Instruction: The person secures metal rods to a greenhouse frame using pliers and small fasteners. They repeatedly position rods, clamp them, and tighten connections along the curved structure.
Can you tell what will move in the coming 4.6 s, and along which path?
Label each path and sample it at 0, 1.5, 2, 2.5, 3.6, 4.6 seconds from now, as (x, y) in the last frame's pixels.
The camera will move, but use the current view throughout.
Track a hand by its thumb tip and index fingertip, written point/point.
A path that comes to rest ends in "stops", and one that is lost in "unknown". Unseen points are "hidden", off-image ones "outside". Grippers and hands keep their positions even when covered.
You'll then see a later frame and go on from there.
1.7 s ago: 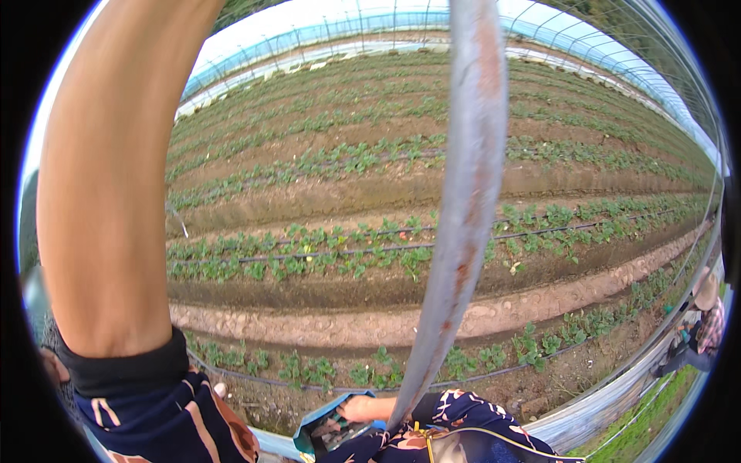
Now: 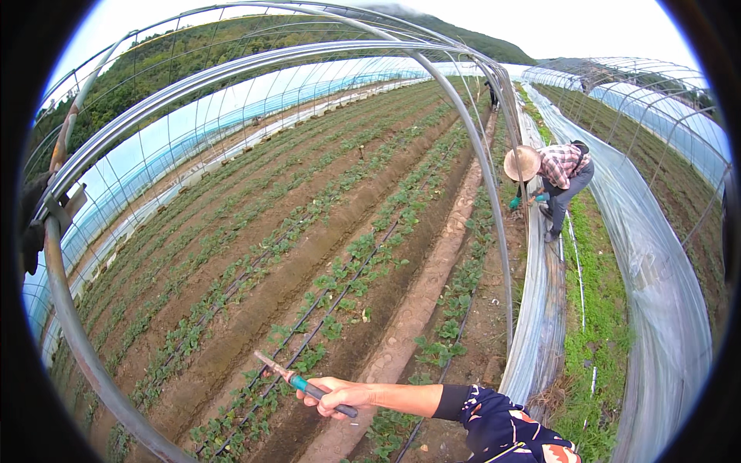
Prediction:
pliers with green and black handles: (299, 383) (129, 211) (168, 186) (165, 187) (138, 215) (121, 58)
right hand: (320, 407)/(302, 398) (131, 248)/(138, 233) (152, 215)/(156, 200) (146, 226)/(147, 206) (135, 258)/(130, 233) (155, 55)/(152, 23)

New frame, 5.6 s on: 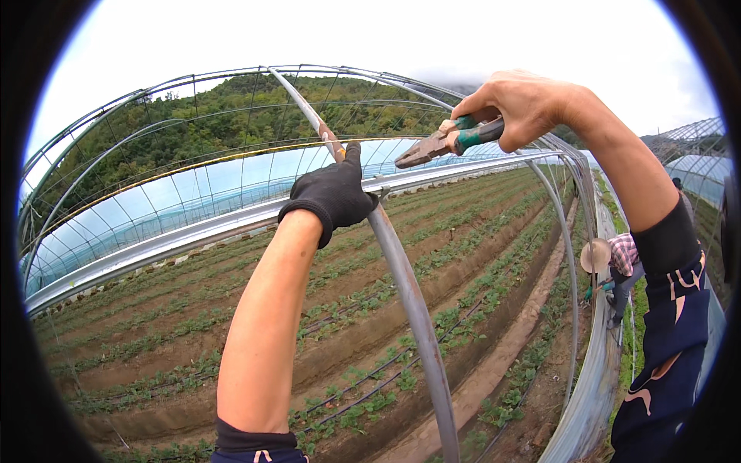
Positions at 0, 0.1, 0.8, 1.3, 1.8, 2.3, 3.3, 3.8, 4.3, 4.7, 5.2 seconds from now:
pliers with green and black handles: (452, 140) (454, 95) (394, 128) (415, 109) (398, 152) (484, 136) (382, 230) (409, 230) (429, 246) (414, 266) (399, 254)
left hand: (372, 204)/(348, 145) (369, 202)/(345, 149) (375, 200)/(351, 193) (377, 202)/(355, 190) (375, 203)/(354, 188) (362, 204)/(341, 191) (354, 202)/(339, 192) (353, 199)/(341, 190) (350, 200)/(336, 187) (344, 214)/(332, 190) (332, 222)/(338, 171)
right hand: (511, 141)/(466, 119) (510, 122)/(464, 85) (440, 114)/(424, 115) (442, 107)/(422, 102) (444, 134)/(432, 131) (504, 183)/(493, 137) (387, 254)/(382, 225) (403, 257)/(401, 236) (412, 269)/(412, 255) (411, 293)/(409, 282) (398, 288)/(390, 276)

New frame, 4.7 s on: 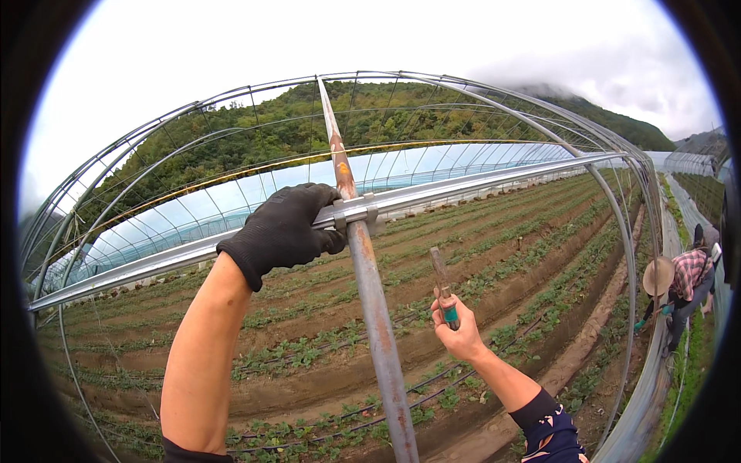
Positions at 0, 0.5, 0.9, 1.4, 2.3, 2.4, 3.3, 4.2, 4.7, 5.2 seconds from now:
pliers with green and black handles: (443, 293) (424, 279) (415, 277) (428, 258) (406, 256) (386, 262) (418, 275) (393, 271) (400, 257) (417, 257)
left hand: (344, 238)/(336, 210) (334, 245)/(341, 189) (339, 236)/(355, 193) (333, 233)/(354, 192) (339, 237)/(344, 197) (340, 238)/(344, 198) (333, 247)/(349, 194) (323, 229)/(310, 216) (299, 225)/(294, 211) (311, 225)/(301, 202)
right hand: (436, 322)/(436, 310) (416, 318)/(413, 303) (411, 315)/(405, 293) (414, 277)/(404, 263) (393, 275)/(389, 274) (379, 288)/(377, 288) (415, 308)/(403, 287) (411, 283)/(376, 285) (414, 274)/(375, 265) (414, 271)/(377, 267)

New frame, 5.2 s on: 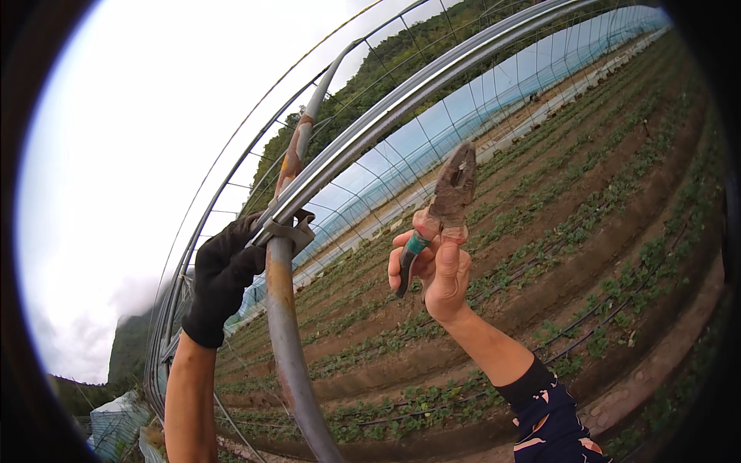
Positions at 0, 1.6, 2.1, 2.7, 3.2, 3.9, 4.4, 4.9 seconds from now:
pliers with green and black handles: (441, 223) (428, 287) outside outside outside outside outside outside
left hand: (262, 247)/(267, 219) (283, 248)/(282, 222) (292, 269)/(261, 216) (268, 297)/(240, 254) (247, 290)/(226, 274) (359, 426)/(399, 400) (407, 413)/(428, 404) (375, 420)/(396, 418)
right hand: (430, 251)/(390, 253) (423, 311)/(411, 314) outside outside outside outside outside outside

